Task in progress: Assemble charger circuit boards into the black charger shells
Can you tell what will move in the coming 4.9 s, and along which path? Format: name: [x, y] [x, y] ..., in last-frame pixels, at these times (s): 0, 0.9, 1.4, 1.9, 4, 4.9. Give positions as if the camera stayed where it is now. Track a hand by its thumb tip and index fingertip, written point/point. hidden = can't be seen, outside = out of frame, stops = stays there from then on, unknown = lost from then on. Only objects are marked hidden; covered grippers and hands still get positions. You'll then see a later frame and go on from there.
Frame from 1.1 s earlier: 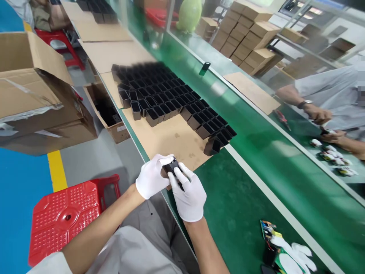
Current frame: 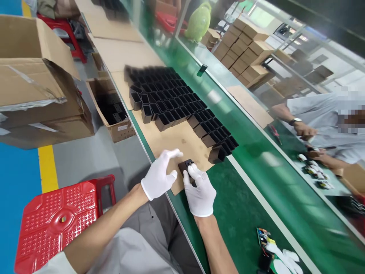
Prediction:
black charger with plug cap: [186, 169] [186, 172] [185, 173] [180, 172] hidden [294, 219]
left hand: [172, 170]/[179, 150] [180, 171]/[192, 165] [183, 175]/[192, 170] [180, 174]/[188, 172] [187, 182]/[194, 167] [293, 231]/[300, 216]
right hand: [187, 170]/[187, 166] [187, 174]/[189, 168] [188, 177]/[188, 169] [185, 179]/[183, 172] unknown

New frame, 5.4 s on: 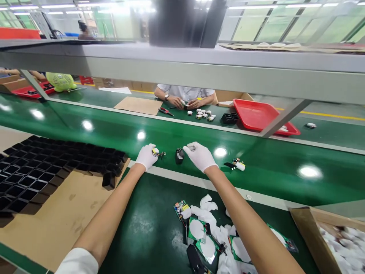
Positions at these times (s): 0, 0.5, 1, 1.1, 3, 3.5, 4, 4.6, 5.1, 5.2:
black charger with plug cap: [180, 156] [109, 131] stops
green circuit board with plug cap: [155, 152] [156, 214] [153, 230] [138, 229] outside outside outside outside outside outside
black charger shell: [109, 180] [109, 180] [109, 180] [109, 175] outside outside outside outside outside outside
left hand: [159, 152]/[155, 147] [152, 205]/[159, 194] [107, 187]/[91, 181] [114, 176]/[100, 173] outside/[116, 262] outside/[114, 264] outside/[124, 252] outside/[70, 258] outside/[67, 260] outside/[67, 262]
right hand: [184, 148]/[186, 149] [148, 210]/[149, 203] [142, 227]/[152, 213] [140, 225]/[150, 213] outside/[112, 271] outside/[117, 273] outside/[107, 252] outside outside outside

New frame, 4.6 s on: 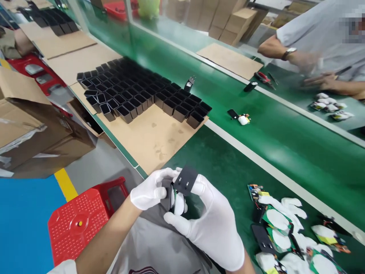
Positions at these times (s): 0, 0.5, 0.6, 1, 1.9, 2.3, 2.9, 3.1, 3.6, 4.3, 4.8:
green circuit board with plug cap: [179, 202] [184, 217] [182, 215] [187, 213] [176, 202] [176, 200] [155, 160] [154, 150] [155, 149] [159, 142] [164, 143]
black charger shell: [169, 196] [165, 197] [168, 199] [173, 200] [170, 198] [172, 199] [154, 160] [152, 152] [154, 152] [159, 145] [165, 145]
left hand: [163, 191]/[179, 182] [153, 190]/[172, 181] [157, 193]/[176, 184] [165, 200]/[182, 188] [165, 196]/[180, 185] [162, 188]/[185, 192] [150, 174]/[150, 142] [152, 163]/[147, 142] [155, 147]/[157, 145] [157, 139]/[158, 133] [157, 152]/[158, 137]
right hand: [164, 207]/[170, 186] [179, 245]/[187, 190] [177, 245]/[188, 185] [180, 239]/[195, 193] [164, 223]/[174, 189] [156, 217]/[168, 181] [148, 173]/[149, 149] [148, 162]/[148, 142] [159, 161]/[153, 149] [164, 150]/[156, 143] [166, 147]/[168, 134]

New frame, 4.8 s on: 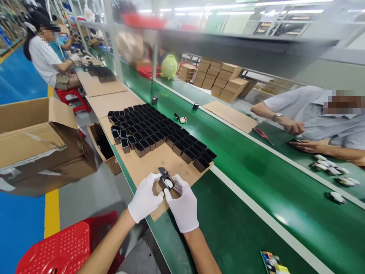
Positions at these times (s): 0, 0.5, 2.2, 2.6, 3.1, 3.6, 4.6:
green circuit board with plug cap: [168, 183] [169, 187] [184, 176] [160, 198] [202, 259] [192, 264] outside
black charger shell: [169, 186] [167, 188] [182, 180] [159, 201] [200, 267] outside outside
left hand: [160, 191]/[163, 176] [163, 189]/[165, 183] [168, 199]/[164, 174] [170, 206]/[166, 198] outside/[204, 257] outside/[198, 256] outside
right hand: [169, 188]/[173, 175] [167, 187]/[174, 177] [180, 184]/[181, 173] [183, 223]/[180, 217] unknown

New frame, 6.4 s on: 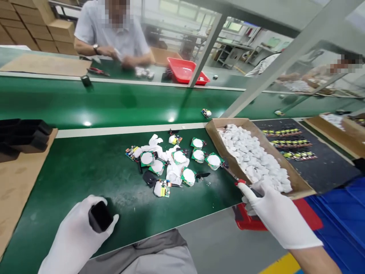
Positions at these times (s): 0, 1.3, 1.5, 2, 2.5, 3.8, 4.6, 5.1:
green circuit board with plug cap: [214, 161] [199, 158] stops
black charger shell: [100, 216] [104, 213] [103, 212] [106, 171] [103, 157] [110, 179] stops
red-handled pliers: [240, 183] [238, 182] [227, 170] [224, 168] [222, 165] stops
green circuit board with plug cap: [206, 113] [206, 113] [206, 113] [181, 112] [178, 112] [109, 167] stops
left hand: [113, 210]/[103, 207] [116, 211]/[106, 200] [114, 209]/[105, 192] [120, 174]/[114, 162] [116, 157]/[110, 150] [127, 182]/[116, 155] [126, 181]/[115, 156] [124, 178]/[116, 157]
right hand: [240, 182]/[245, 188] [236, 183]/[238, 196] [227, 173]/[228, 181] [178, 111]/[180, 107] [174, 110]/[175, 109] [121, 183]/[114, 162] [122, 180]/[114, 165] [121, 177]/[114, 161]

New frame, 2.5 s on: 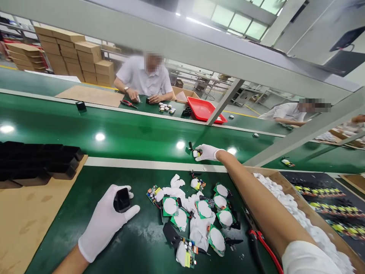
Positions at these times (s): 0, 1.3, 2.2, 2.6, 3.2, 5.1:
black charger shell: [121, 200] [129, 238] [129, 236] stops
green circuit board with plug cap: [197, 153] [137, 232] [133, 232] stops
left hand: [135, 204]/[130, 192] [144, 243]/[141, 208] [143, 240]/[139, 208] [140, 234]/[139, 208] [140, 239]/[140, 209] [140, 238]/[141, 212]
right hand: [192, 151]/[193, 149] [144, 250]/[142, 222] [143, 243]/[139, 224] [141, 237]/[140, 218] [142, 237]/[138, 219] [145, 237]/[139, 225]

